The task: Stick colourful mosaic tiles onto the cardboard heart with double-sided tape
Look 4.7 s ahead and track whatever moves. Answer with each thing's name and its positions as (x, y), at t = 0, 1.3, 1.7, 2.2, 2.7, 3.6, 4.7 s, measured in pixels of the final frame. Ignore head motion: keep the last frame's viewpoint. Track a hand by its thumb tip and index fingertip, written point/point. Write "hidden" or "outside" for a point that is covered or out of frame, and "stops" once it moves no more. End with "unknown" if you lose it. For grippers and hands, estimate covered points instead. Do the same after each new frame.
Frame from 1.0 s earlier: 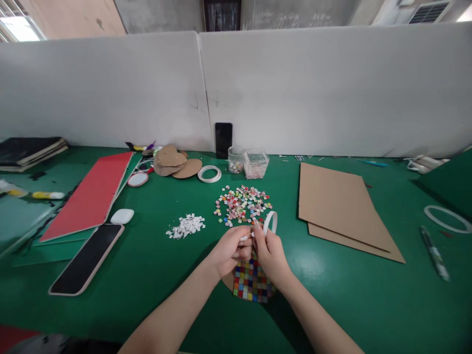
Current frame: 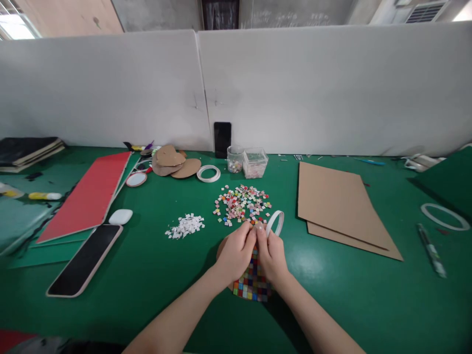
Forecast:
left hand: (255, 230)/(254, 242) (250, 223)/(245, 237) (253, 223)/(248, 238) (254, 223)/(250, 237) (253, 230)/(249, 243) (180, 209)/(167, 225) (186, 218)/(191, 208)
right hand: (257, 228)/(252, 237) (267, 222)/(266, 241) (266, 223)/(263, 240) (266, 222)/(264, 240) (264, 223)/(263, 240) (259, 224)/(258, 242) (257, 225)/(258, 241)

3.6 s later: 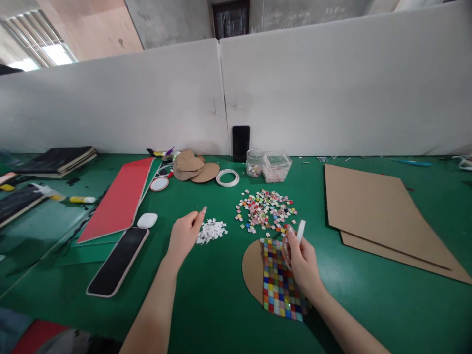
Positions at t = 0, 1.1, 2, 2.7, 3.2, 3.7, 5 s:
white double-sided tape roll: (300, 233) (299, 232) (299, 233) (289, 239) (290, 244) (277, 244) (269, 239)
left hand: (205, 213)/(194, 229) (210, 223)/(214, 212) (211, 219)/(213, 211) (265, 246)/(256, 252) (276, 247)/(269, 260) (253, 224)/(251, 234) (255, 223)/(251, 233)
right hand: (289, 232)/(289, 251) (287, 233)/(288, 250) (287, 233)/(288, 251) (273, 241)/(275, 259) (287, 233)/(276, 256) (268, 254)/(266, 283) (279, 240)/(277, 256)

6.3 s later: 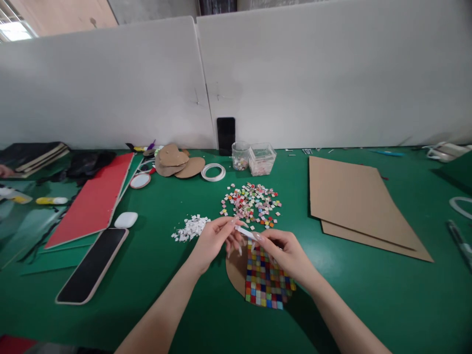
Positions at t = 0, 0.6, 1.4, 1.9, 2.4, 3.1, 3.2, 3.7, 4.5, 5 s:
white double-sided tape roll: (248, 234) (248, 236) (248, 237) (247, 242) (261, 227) (289, 235) (287, 235) (286, 233) (291, 235) (290, 236)
left hand: (238, 221)/(243, 225) (241, 225)/(249, 229) (242, 226)/(245, 234) (241, 226)/(239, 213) (217, 205)/(215, 205) (270, 234)/(266, 222) (268, 234)/(264, 221) (260, 242)/(258, 251) (260, 244)/(260, 250) (258, 249)/(255, 253)
right hand: (258, 237)/(258, 251) (255, 238)/(257, 255) (256, 239)/(260, 256) (250, 244)/(255, 260) (274, 227)/(273, 246) (263, 230)/(268, 257) (264, 231)/(268, 258) (263, 227)/(267, 251) (264, 230)/(267, 246) (265, 232)/(264, 249)

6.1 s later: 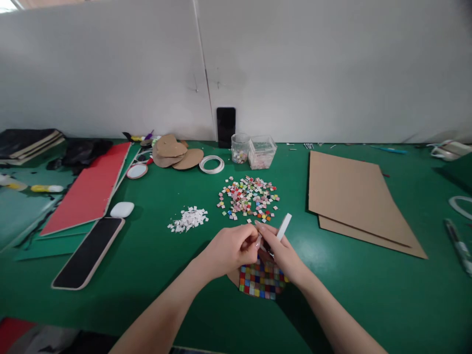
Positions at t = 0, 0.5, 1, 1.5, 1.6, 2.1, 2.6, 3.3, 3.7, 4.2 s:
small pale mosaic tile: hidden hidden hidden hidden hidden hidden (259, 233) (258, 226) (255, 225) (244, 234)
white scrap of tape backing: hidden hidden hidden hidden hidden hidden (255, 230) (205, 213) hidden hidden
left hand: (254, 244)/(251, 248) (253, 243)/(253, 248) (253, 243)/(253, 246) (252, 241)/(254, 246) (252, 241)/(254, 245) (251, 242)/(251, 248) (247, 238)/(246, 243) (204, 219)/(200, 225) (216, 210)/(216, 222) (222, 215)/(222, 227)
right hand: (258, 224)/(259, 242) (258, 225)/(258, 241) (256, 224)/(256, 239) (257, 224)/(260, 242) (257, 224)/(259, 242) (257, 224)/(261, 242) (259, 224)/(266, 252) (260, 223)/(268, 248) (255, 225)/(263, 246) (246, 235)/(254, 249)

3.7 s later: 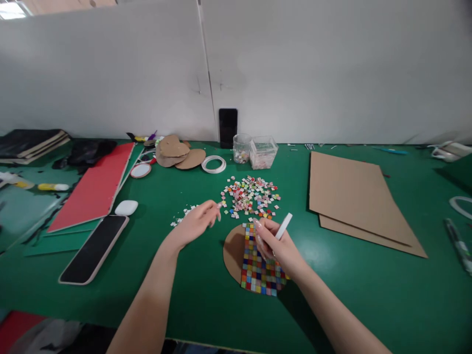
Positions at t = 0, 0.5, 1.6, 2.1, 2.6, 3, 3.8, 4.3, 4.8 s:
white double-sided tape roll: (282, 228) (277, 232) (275, 234) (281, 226) (274, 227) (290, 223) (292, 225) (296, 234) (297, 235)
small pale mosaic tile: (256, 222) (246, 231) (247, 233) (248, 227) (249, 225) (236, 214) hidden hidden hidden
left hand: (218, 208)/(218, 220) (224, 212)/(224, 225) (250, 234)/(248, 248) (248, 227)/(238, 243) (247, 225)/(240, 242) (237, 215)/(232, 230) (243, 222)/(241, 233) (242, 224)/(240, 232) (243, 226)/(241, 234)
right hand: (257, 222)/(264, 243) (248, 231)/(255, 245) (243, 240)/(253, 248) (258, 219)/(254, 242) (253, 221)/(251, 243) (268, 212)/(262, 234) (269, 213)/(266, 230) stops

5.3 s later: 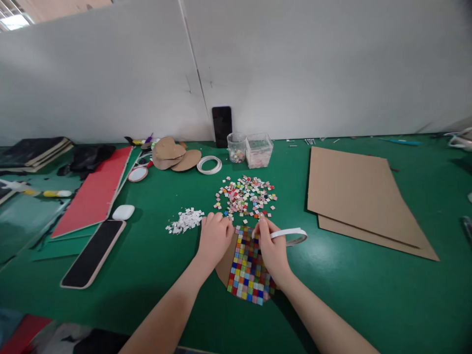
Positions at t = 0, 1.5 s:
white double-sided tape roll: (289, 236) (316, 226)
left hand: (227, 221)/(226, 232) (256, 218)/(244, 219)
right hand: (262, 218)/(259, 236) (292, 205)/(283, 220)

